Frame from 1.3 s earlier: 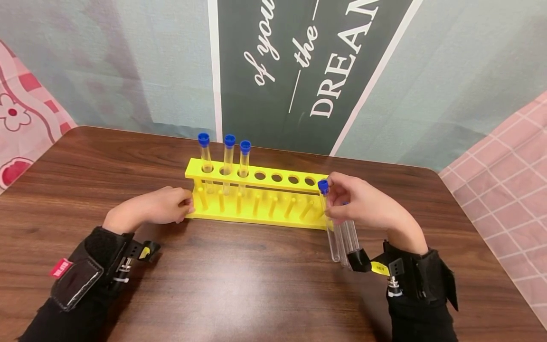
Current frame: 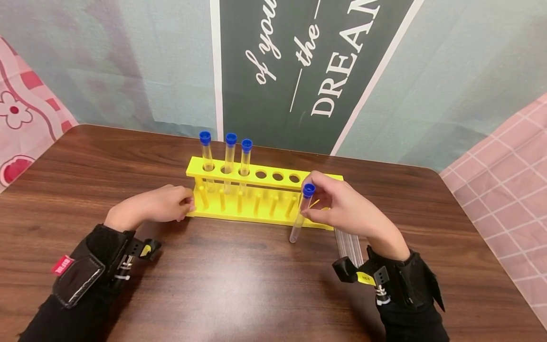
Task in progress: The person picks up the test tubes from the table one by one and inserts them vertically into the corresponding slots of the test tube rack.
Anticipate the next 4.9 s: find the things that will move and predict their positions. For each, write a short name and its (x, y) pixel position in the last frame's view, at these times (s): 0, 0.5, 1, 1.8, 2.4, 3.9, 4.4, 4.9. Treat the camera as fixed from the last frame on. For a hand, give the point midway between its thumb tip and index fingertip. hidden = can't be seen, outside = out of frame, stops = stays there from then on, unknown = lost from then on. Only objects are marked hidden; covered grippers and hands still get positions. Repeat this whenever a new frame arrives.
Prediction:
clear test tube with blue cap: (301, 214) (300, 214) (299, 213) (287, 210) (273, 200) (274, 170) (272, 157) (273, 147)
right hand: (310, 209) (309, 210) (309, 210) (294, 206) (280, 196) (281, 160) (280, 144) (281, 133)

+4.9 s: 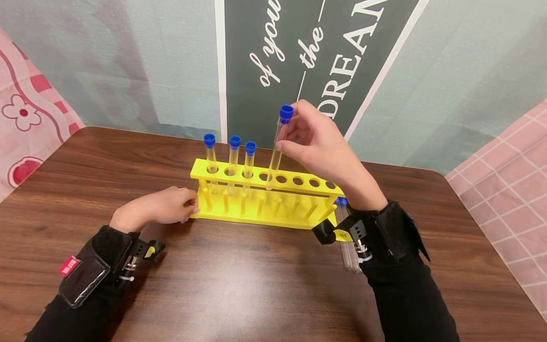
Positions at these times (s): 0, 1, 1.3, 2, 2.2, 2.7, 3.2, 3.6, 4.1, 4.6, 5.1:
clear test tube with blue cap: (277, 149) (276, 145) (273, 156) (268, 170) stops
right hand: (285, 135) (283, 134) (279, 142) (274, 161) (274, 163) (274, 165) (276, 166) (284, 169) (306, 181) (329, 189) (350, 190)

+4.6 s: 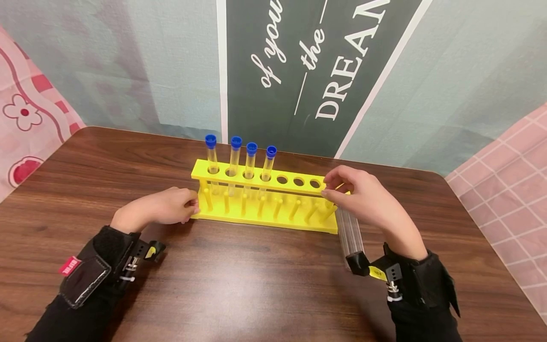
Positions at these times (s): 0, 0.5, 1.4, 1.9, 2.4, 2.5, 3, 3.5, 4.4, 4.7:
right hand: (330, 190) (350, 192) (362, 202) (361, 211) (360, 214) (360, 214) (359, 215) (358, 214) (363, 212) (367, 207)

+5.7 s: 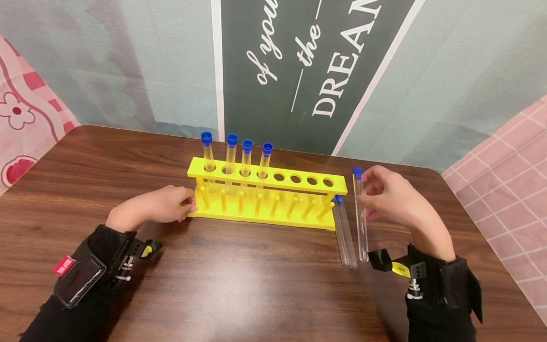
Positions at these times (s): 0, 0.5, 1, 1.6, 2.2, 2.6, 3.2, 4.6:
clear test tube with blue cap: (361, 215) (345, 212) (327, 209) (317, 207) (313, 208) (311, 209) (308, 208) (298, 196)
right hand: (367, 192) (354, 195) (337, 197) (329, 200) (323, 204) (322, 206) (319, 205) (308, 191)

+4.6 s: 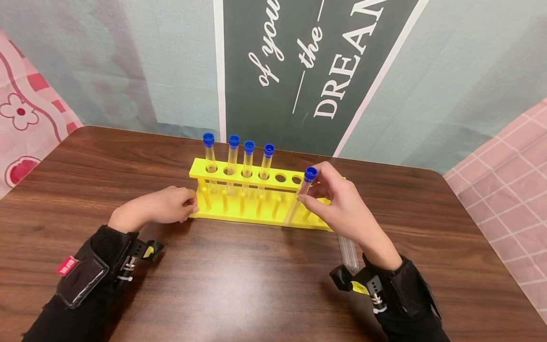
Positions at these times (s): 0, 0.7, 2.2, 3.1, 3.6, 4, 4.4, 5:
clear test tube with blue cap: (299, 198) (296, 189) (298, 160) (299, 148) (296, 146) (294, 149) (291, 158) (285, 168)
right hand: (309, 192) (306, 181) (309, 150) (310, 135) (307, 136) (306, 137) (301, 145) (295, 157)

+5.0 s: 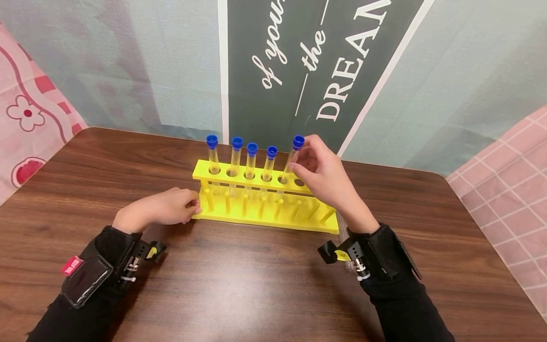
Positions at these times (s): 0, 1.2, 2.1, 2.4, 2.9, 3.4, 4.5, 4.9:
right hand: (297, 159) (296, 167) (297, 169) (299, 172) (307, 181) (322, 194) (357, 194) (363, 194)

